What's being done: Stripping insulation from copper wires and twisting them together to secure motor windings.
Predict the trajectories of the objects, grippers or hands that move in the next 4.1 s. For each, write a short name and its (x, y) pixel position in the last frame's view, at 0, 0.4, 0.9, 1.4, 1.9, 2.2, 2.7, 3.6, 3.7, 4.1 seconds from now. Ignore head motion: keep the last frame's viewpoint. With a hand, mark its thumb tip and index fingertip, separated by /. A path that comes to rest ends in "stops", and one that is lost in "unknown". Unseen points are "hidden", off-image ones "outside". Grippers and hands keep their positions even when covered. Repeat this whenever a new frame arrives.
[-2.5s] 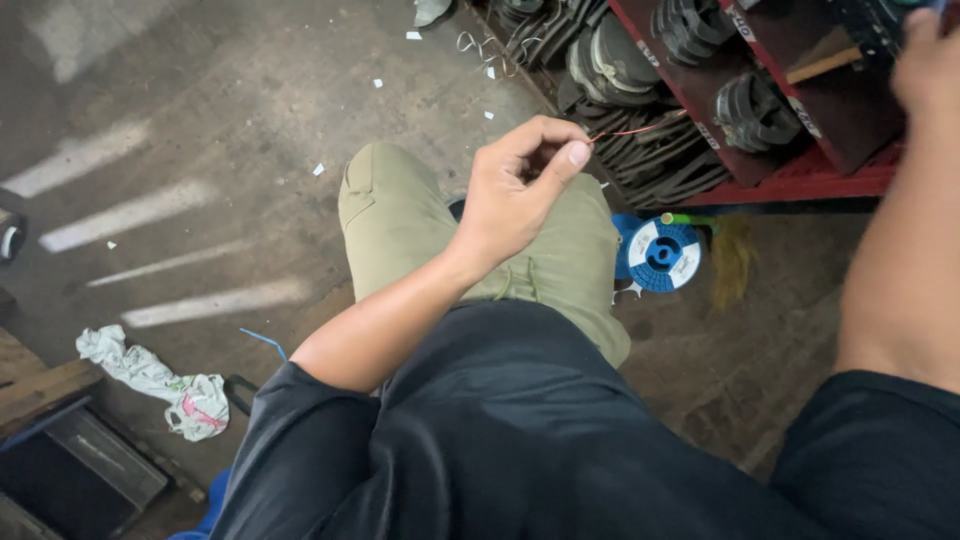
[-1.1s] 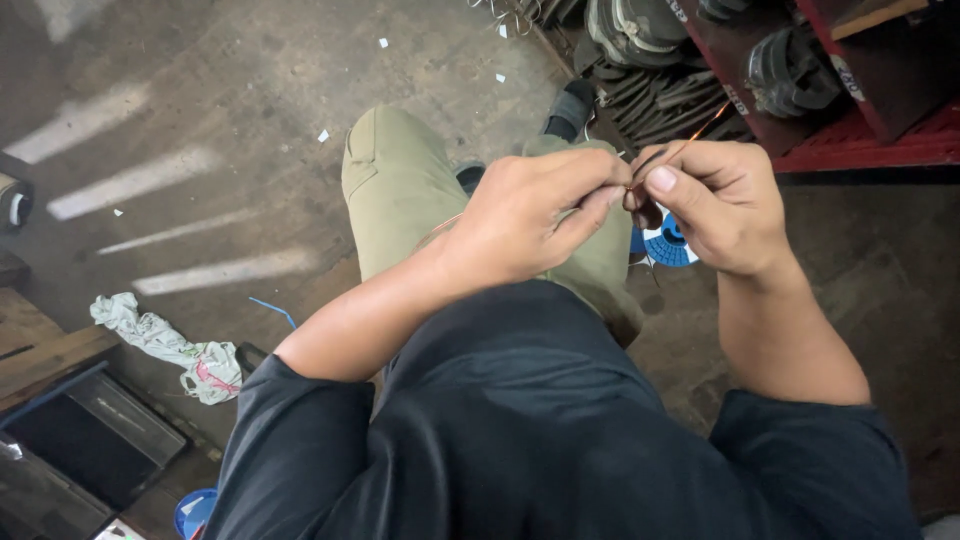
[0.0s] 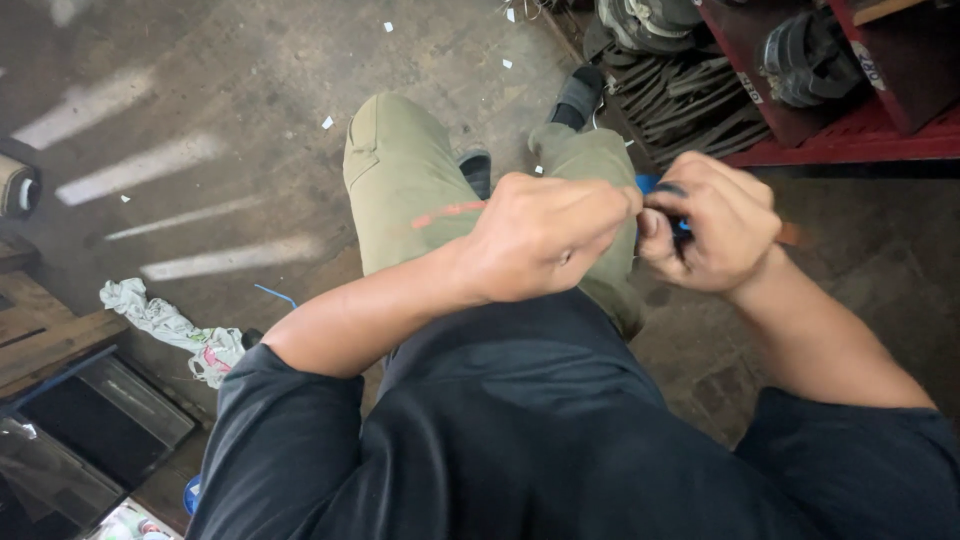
copper wire strands: (615, 201) (602, 201) (599, 211) (595, 223) (580, 219) (582, 228) (586, 229) (578, 227) stops
left hand: (612, 214)/(627, 223) (589, 217)/(618, 210) (597, 212)/(605, 230) (593, 249)/(610, 226) (576, 225)/(602, 226) (585, 261)/(608, 247) (566, 265)/(604, 238) (565, 252)/(597, 233) (568, 253)/(598, 235) (583, 250)/(589, 238)
right hand: (638, 216)/(641, 202) (639, 199)/(629, 230) (630, 212)/(639, 211) (622, 216)/(629, 241) (626, 224)/(635, 221) (615, 234)/(629, 249) (637, 239)/(631, 233) (623, 236)/(620, 231) (621, 233)/(620, 233) (600, 217)/(609, 248)

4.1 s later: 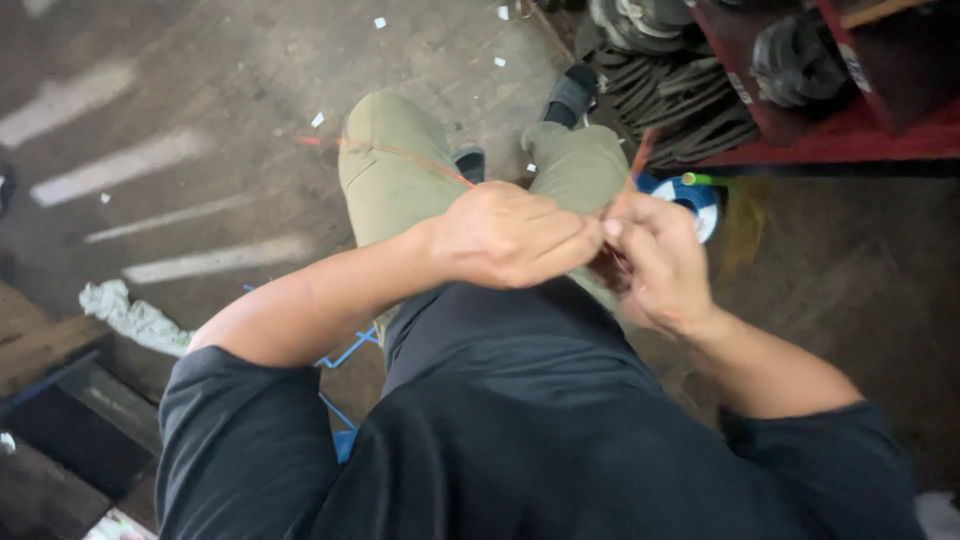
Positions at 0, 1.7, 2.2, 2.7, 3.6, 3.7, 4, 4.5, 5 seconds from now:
copper wire strands: (578, 225) (567, 131) (564, 136) (545, 123) (552, 108) (549, 109) (512, 84) (547, 116) (554, 118)
blue and orange cutting pliers: hidden hidden hidden outside (710, 175) (700, 180) (665, 174) (617, 161) (619, 157)
left hand: (589, 247)/(593, 235) (578, 142)/(580, 141) (571, 140)/(569, 143) (554, 123)/(555, 132) (570, 102)/(575, 102) (569, 99)/(573, 107) (536, 68)/(539, 77) (581, 98)/(579, 107) (594, 102)/(595, 109)

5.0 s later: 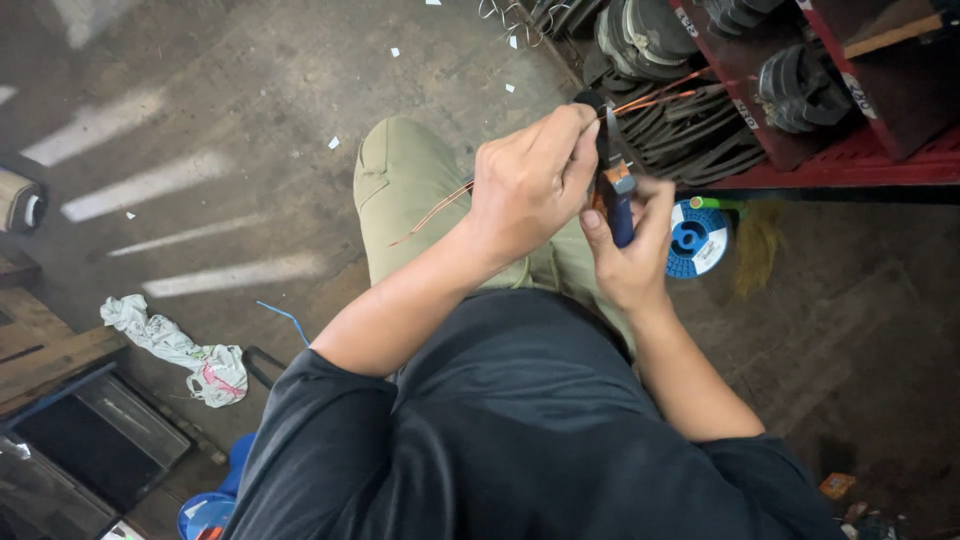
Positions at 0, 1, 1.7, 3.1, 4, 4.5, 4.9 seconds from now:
copper wire strands: (550, 141) (552, 130) (542, 147) (573, 198) (486, 220) (502, 288) (499, 289)
left hand: (587, 126)/(589, 133) (587, 112)/(586, 130) (548, 64)/(555, 87) (509, 192)/(516, 187) (472, 221)/(467, 223) (495, 281)/(481, 278) (453, 256)/(445, 259)

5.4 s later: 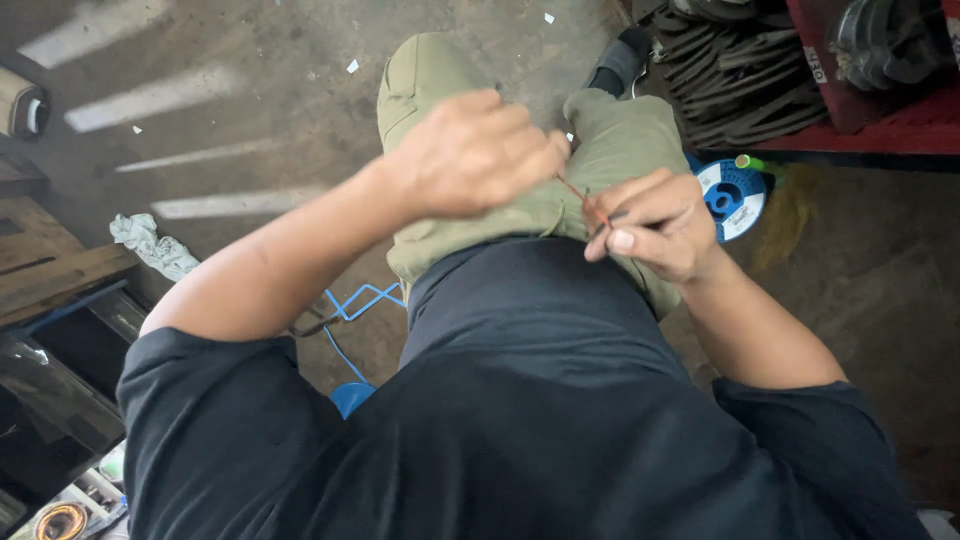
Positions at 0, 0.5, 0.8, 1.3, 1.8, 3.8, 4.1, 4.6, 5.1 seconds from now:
copper wire strands: (567, 185) (544, 147) (554, 141) (519, 101) (578, 77) (621, 75) (623, 81) (631, 73) (640, 63)
left hand: (547, 150)/(554, 145) (426, 66)/(463, 62) (437, 53)/(459, 57) (442, 60)/(447, 72) (526, 124)/(546, 142) (547, 228)/(547, 202) (554, 218)/(540, 189) (540, 209)/(550, 127) (604, 158)/(609, 162)
right hand: (606, 243)/(584, 250) (637, 249)/(613, 254) (653, 247)/(631, 249) (739, 181)/(717, 192) (550, 100)/(530, 81) unknown

